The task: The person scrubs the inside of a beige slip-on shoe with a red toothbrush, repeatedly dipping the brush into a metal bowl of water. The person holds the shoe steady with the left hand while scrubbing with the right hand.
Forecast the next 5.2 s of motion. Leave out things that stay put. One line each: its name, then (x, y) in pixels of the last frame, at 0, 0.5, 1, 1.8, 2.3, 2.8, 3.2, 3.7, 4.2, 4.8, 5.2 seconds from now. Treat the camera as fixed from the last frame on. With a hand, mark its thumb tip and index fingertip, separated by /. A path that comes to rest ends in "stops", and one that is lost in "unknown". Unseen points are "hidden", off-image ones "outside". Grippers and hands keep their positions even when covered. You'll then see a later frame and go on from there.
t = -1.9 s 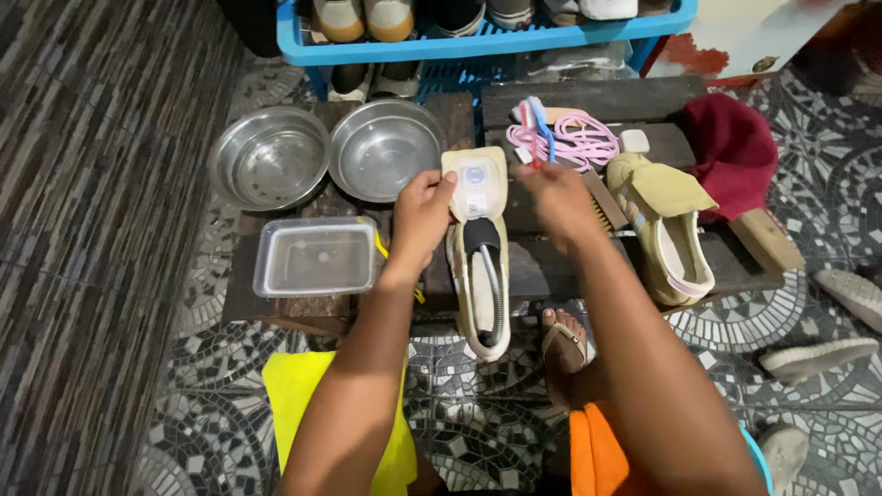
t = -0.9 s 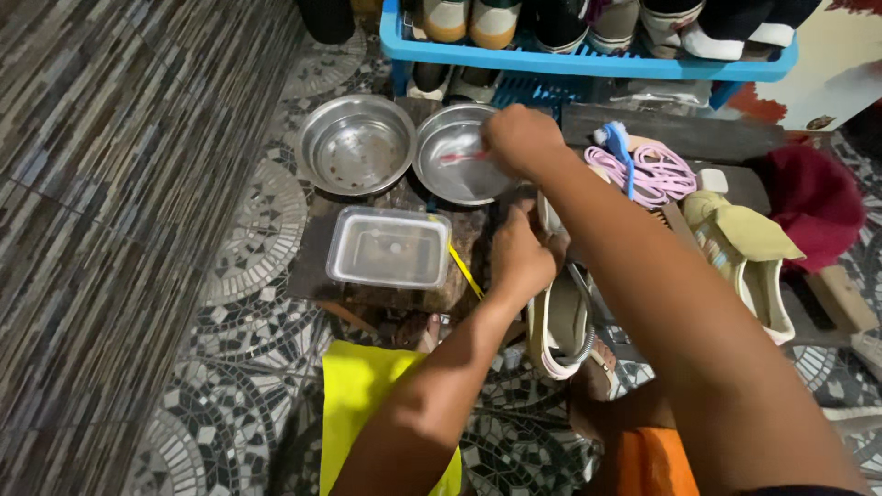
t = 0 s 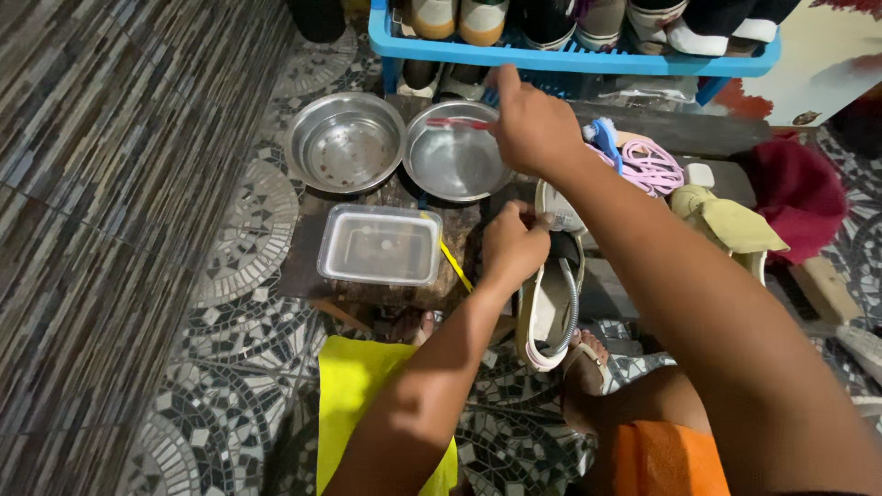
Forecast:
red toothbrush: (475, 125) (474, 132) (483, 132) (483, 111) (499, 127) (491, 124) (510, 119) (637, 184) (616, 193) (627, 186) (617, 186)
left hand: (546, 217)/(539, 219) (545, 216)/(535, 216) (539, 217)/(536, 216) (537, 220)/(530, 218) (539, 221)/(532, 220) (533, 216)/(525, 208) (525, 193)/(536, 183) (545, 165)/(547, 172) (554, 164)/(557, 167) stops
right hand: (487, 127)/(498, 87) (496, 140)/(492, 131) (505, 137)/(505, 107) (514, 126)/(516, 103) (524, 145)/(524, 138) (512, 141)/(515, 132) (537, 134)/(536, 129) (661, 196)/(660, 185) (642, 199)/(649, 193) (646, 189)/(658, 185) (632, 189)/(642, 185)

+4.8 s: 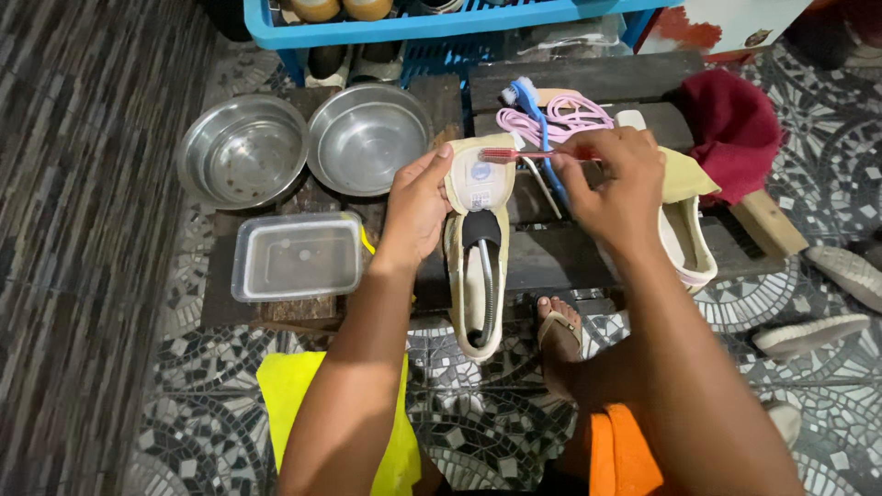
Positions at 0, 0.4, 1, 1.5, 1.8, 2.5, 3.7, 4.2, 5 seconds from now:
red toothbrush: (533, 154) (523, 156) (527, 157) (512, 157) (506, 158) (504, 156) (503, 162) (504, 163) (516, 159)
right hand: (553, 154)/(565, 148) (538, 157)/(548, 151) (548, 156)/(559, 151) (530, 155)/(539, 150) (526, 155)/(534, 150) (521, 152)/(533, 150) (526, 158)/(532, 154) (527, 156)/(532, 157) (536, 156)/(543, 153)

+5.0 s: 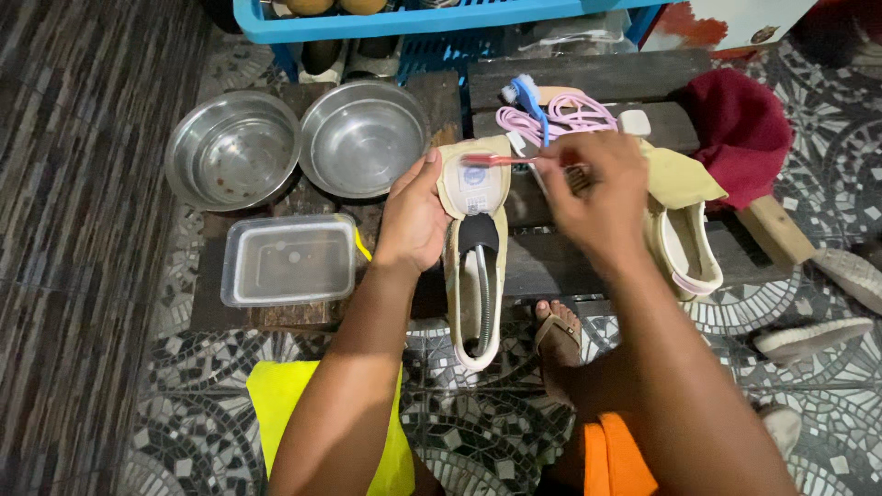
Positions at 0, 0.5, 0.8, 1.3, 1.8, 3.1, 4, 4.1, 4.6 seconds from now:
red toothbrush: (515, 161) (531, 158) (519, 163) (525, 158) (503, 167) (509, 160) (514, 157) (498, 172) (500, 177)
right hand: (536, 159)/(544, 156) (554, 162)/(566, 158) (541, 168)/(550, 164) (548, 161)/(559, 157) (528, 169)/(535, 163) (535, 160)/(545, 153) (537, 159)/(544, 155) (521, 167)/(531, 162) (521, 176)/(528, 169)

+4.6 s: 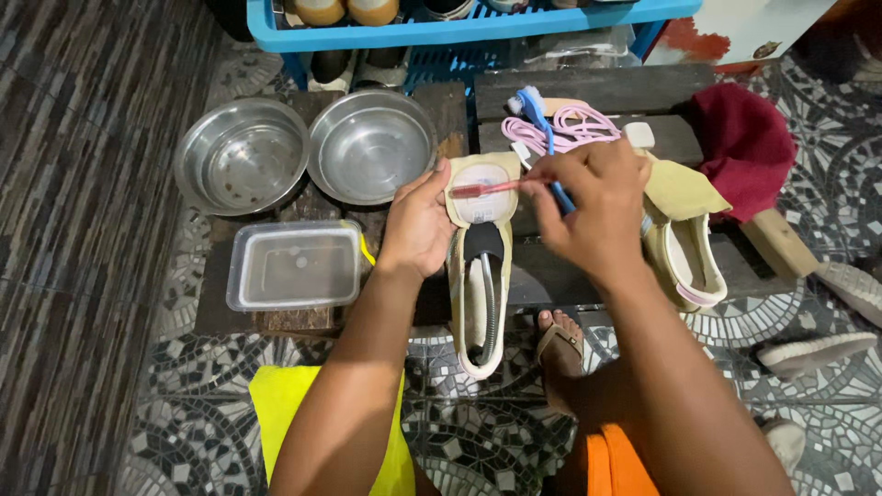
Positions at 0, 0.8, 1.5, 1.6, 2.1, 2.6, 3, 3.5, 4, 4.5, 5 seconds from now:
red toothbrush: (506, 186) (505, 177) (522, 181) (527, 184) (509, 184) (532, 172) (503, 184) (531, 166) (524, 173) (529, 185) (523, 192)
left hand: (447, 160)/(467, 161) (443, 152)/(470, 151) (480, 177)/(474, 159) (476, 176)/(472, 161) (493, 188)/(481, 165) (490, 188)/(479, 165) (491, 187)/(483, 164) (486, 186)/(479, 168) (489, 186)/(480, 160) (487, 181)/(474, 161) (491, 178)/(479, 156)
right hand: (526, 185)/(533, 178) (528, 179)/(538, 175) (539, 195)/(547, 192) (549, 200)/(556, 197) (530, 191)/(539, 187) (550, 172)/(562, 167) (518, 181)/(531, 177) (546, 168)/(561, 163) (541, 173)/(554, 168) (546, 194)/(555, 188) (537, 204)/(545, 202)

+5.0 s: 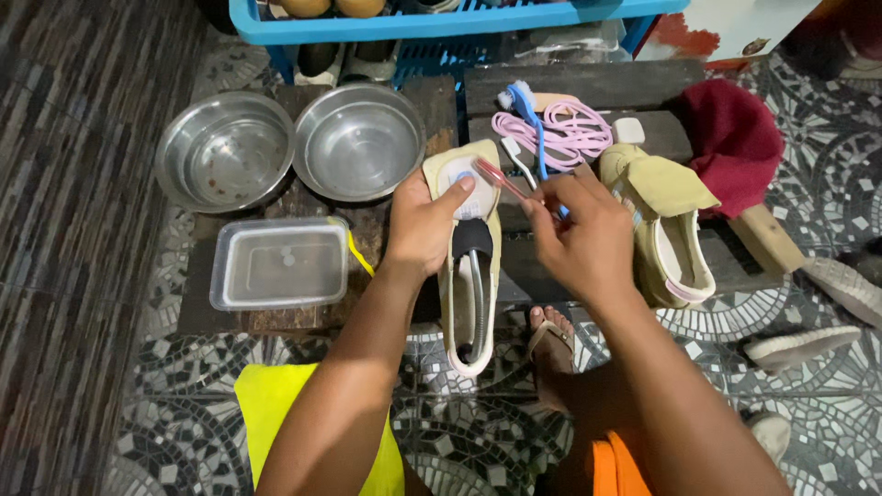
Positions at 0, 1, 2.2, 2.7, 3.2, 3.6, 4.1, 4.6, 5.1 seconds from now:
red toothbrush: (514, 189) (518, 180) (505, 172) (519, 174) (508, 172) (507, 173) (529, 169) (513, 173) (510, 172)
right hand: (528, 201)/(536, 199) (529, 193)/(539, 192) (519, 168)/(526, 164) (534, 166)/(543, 165) (522, 166)/(531, 162) (521, 169)/(531, 166) (543, 166)/(554, 161) (527, 169)/(535, 168) (524, 174)/(533, 170)

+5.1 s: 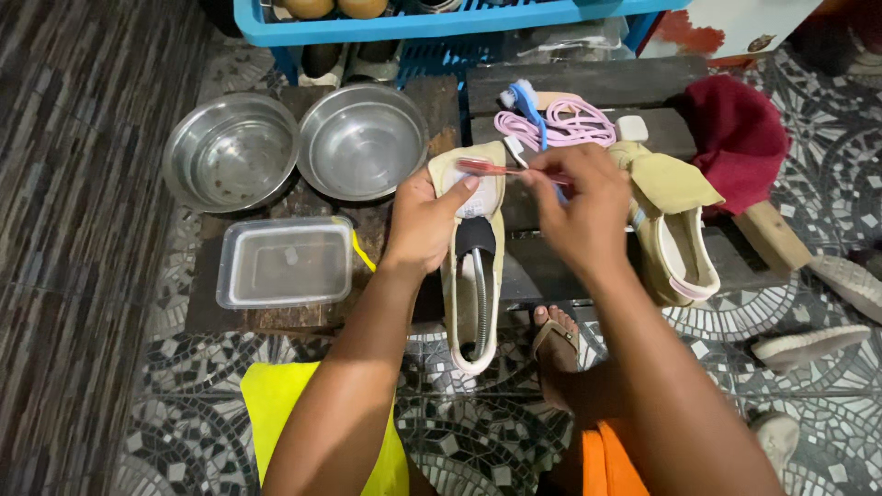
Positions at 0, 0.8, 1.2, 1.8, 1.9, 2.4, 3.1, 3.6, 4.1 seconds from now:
red toothbrush: (510, 171) (513, 173) (498, 176) (509, 171) (496, 181) (516, 172) (493, 181) (505, 172) (520, 176)
right hand: (524, 173)/(533, 169) (528, 175)/(535, 171) (512, 176)/(520, 174) (522, 171)/(533, 169) (508, 180)/(517, 173) (532, 172)/(540, 168) (504, 180)/(513, 178) (523, 174)/(530, 171) (536, 183)/(548, 182)

